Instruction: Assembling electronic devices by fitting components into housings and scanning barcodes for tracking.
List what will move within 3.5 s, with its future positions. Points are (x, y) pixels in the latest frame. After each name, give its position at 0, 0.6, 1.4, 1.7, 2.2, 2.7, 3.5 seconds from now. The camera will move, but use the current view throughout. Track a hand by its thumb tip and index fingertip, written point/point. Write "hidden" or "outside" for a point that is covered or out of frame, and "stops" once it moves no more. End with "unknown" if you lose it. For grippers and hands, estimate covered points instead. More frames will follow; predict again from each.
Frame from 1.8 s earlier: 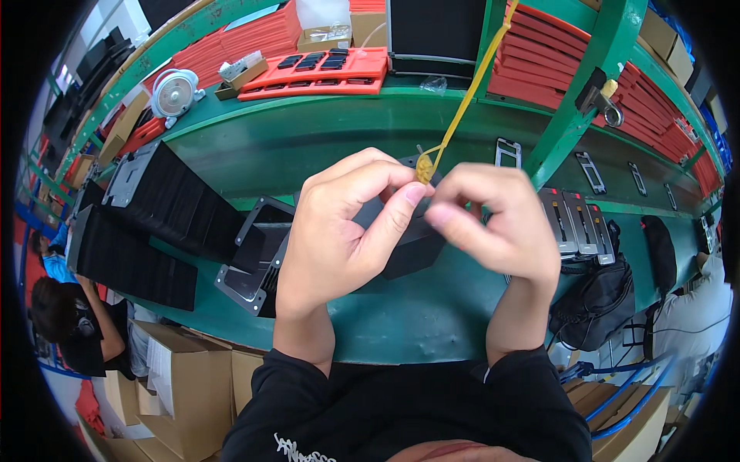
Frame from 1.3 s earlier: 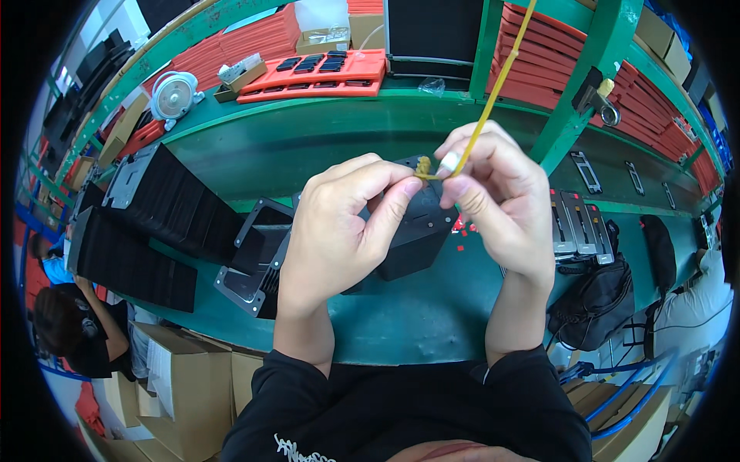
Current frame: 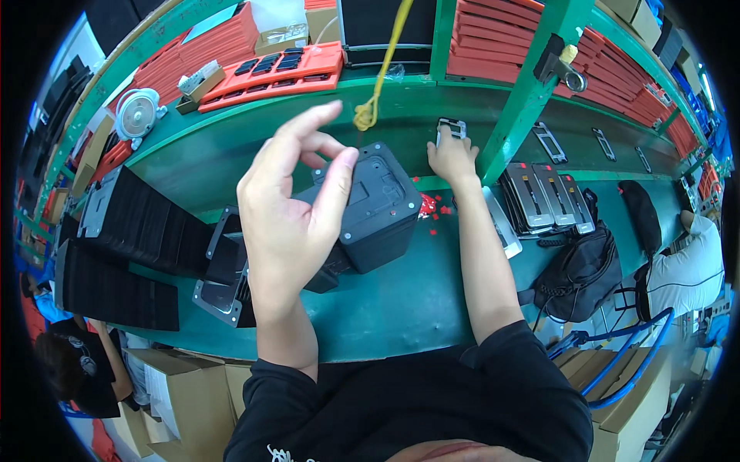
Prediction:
silver metal phone frame: (451, 132) (394, 144) (318, 206) (313, 217) (340, 214) stops
phone screen panel with silver back: (502, 222) (502, 222) (502, 222) (502, 222) (478, 211) (419, 303) (273, 247)
left hand: (348, 157)/(338, 116) (230, 202)/(231, 182) (278, 191)/(272, 178) (308, 210)/(280, 180) (260, 254)/(199, 135) (436, 336)/(425, 274) (271, 265)/(253, 185)
right hand: (431, 147)/(441, 135) (408, 149)/(415, 145) (358, 192)/(377, 189) (345, 202)/(369, 208) (473, 220)/(481, 205) (443, 322)/(439, 303) (423, 229)/(408, 197)

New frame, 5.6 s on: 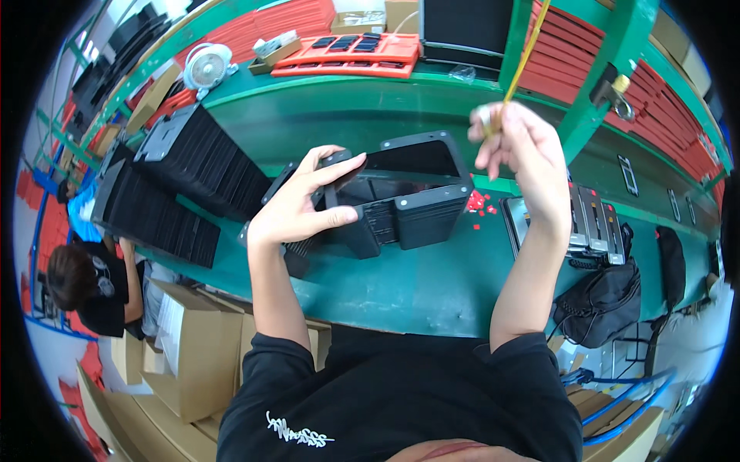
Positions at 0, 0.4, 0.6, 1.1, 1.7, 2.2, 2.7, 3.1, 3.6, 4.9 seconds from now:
thin black stick tool on a yellow elastic cord: (491, 132) (382, 195) (375, 203) (360, 220) hidden hidden (522, 167) (538, 120) stops
silver metal phone frame: (582, 170) (582, 170) (582, 170) (582, 170) (582, 170) (582, 170) (582, 170) (582, 170) (495, 143) (400, 170)
phone screen panel with silver back: (399, 171) (387, 176) (391, 178) (385, 167) (274, 210) (284, 208) (277, 212) (282, 208) (288, 210) (277, 207)
black plastic fixture tray: (395, 179) (391, 181) (396, 182) (394, 169) (284, 208) (293, 206) (281, 215) (284, 211) (290, 213) (277, 213)
left hand: (355, 228)/(359, 161) (362, 244)/(363, 160) (365, 240)/(366, 161) (364, 207)/(363, 151) (293, 245)/(261, 212) (302, 235)/(272, 210) (283, 255)/(257, 223) (282, 249)/(254, 222) (286, 257)/(255, 217) (351, 245)/(312, 184)
right hand: (494, 117)/(480, 139) (398, 228)/(407, 239) (407, 259)/(418, 265) (376, 208)/(380, 222) (487, 125)/(478, 138) (504, 114)/(499, 127) (551, 118)/(496, 133) (496, 115)/(486, 118) (486, 146)/(495, 144) (421, 155)/(443, 153)

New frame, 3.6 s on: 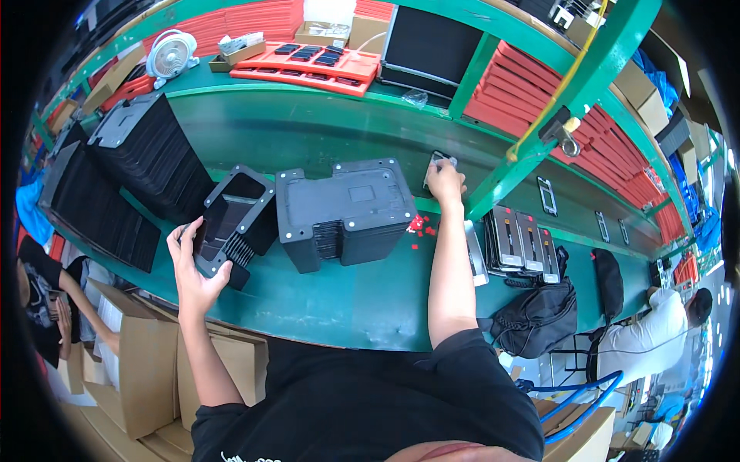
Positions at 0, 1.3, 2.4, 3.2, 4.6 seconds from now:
silver metal phone frame: (439, 166) (346, 188) (344, 191) (344, 191) hidden
phone screen panel with silver back: (475, 254) (475, 254) (427, 285) (340, 208) (353, 187)
left hand: (228, 265)/(200, 221) (299, 257)/(264, 192) (406, 331)/(409, 293) (308, 250)/(321, 187) (334, 210)/(335, 144)
right hand: (429, 168)/(439, 167) (372, 173)/(392, 172) (436, 313)/(436, 303) (405, 284)/(387, 251) (386, 189)/(406, 214)

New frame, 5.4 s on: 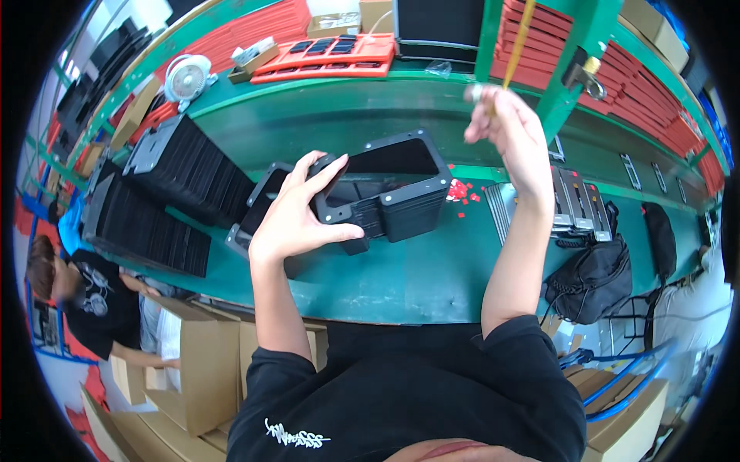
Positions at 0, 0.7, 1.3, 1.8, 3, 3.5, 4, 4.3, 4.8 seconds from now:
thin black stick tool on a yellow elastic cord: (491, 115) (375, 220) (508, 143) (478, 79) stops
silver metal phone frame: (556, 148) (556, 148) (556, 148) (556, 148) (556, 148) (556, 148) (556, 148) (512, 139) (478, 134)
phone screen panel with silver back: (379, 173) (379, 168) (269, 205) (257, 230) stops
black plastic fixture tray: (380, 178) (379, 173) (271, 209) (257, 230) stops
left hand: (353, 229)/(344, 159) (349, 216)/(344, 156) (277, 248)/(241, 213) (334, 199)/(290, 123) unknown
right hand: (491, 101)/(475, 111) (348, 233)/(368, 236) (501, 99)/(476, 128) (448, 145)/(461, 146) (590, 315)/(561, 330) (578, 332)/(558, 346) (606, 295)/(588, 311) (497, 94)/(492, 108) (479, 129)/(487, 128)

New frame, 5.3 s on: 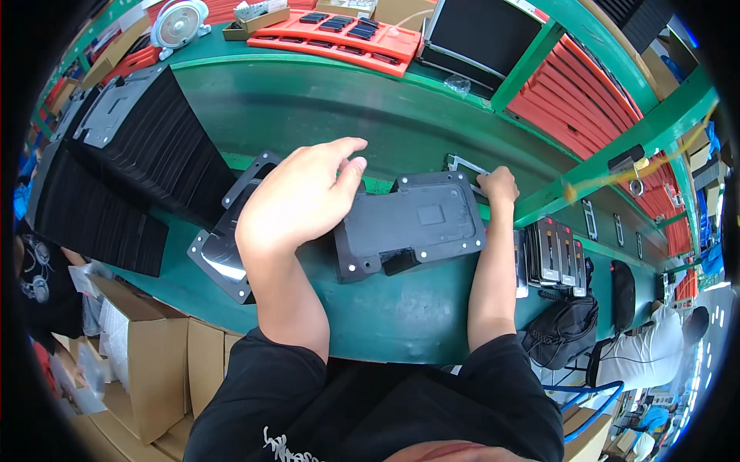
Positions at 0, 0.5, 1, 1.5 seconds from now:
silver metal phone frame: (469, 173) (405, 205) (405, 222) (464, 232)
left hand: (359, 166)/(357, 147) (344, 162)/(339, 145) (366, 215)/(349, 155) (461, 184)/(466, 105)
right hand: (485, 173)/(493, 175) (444, 192)/(453, 186) (425, 219)/(439, 221) (500, 282)/(508, 270)

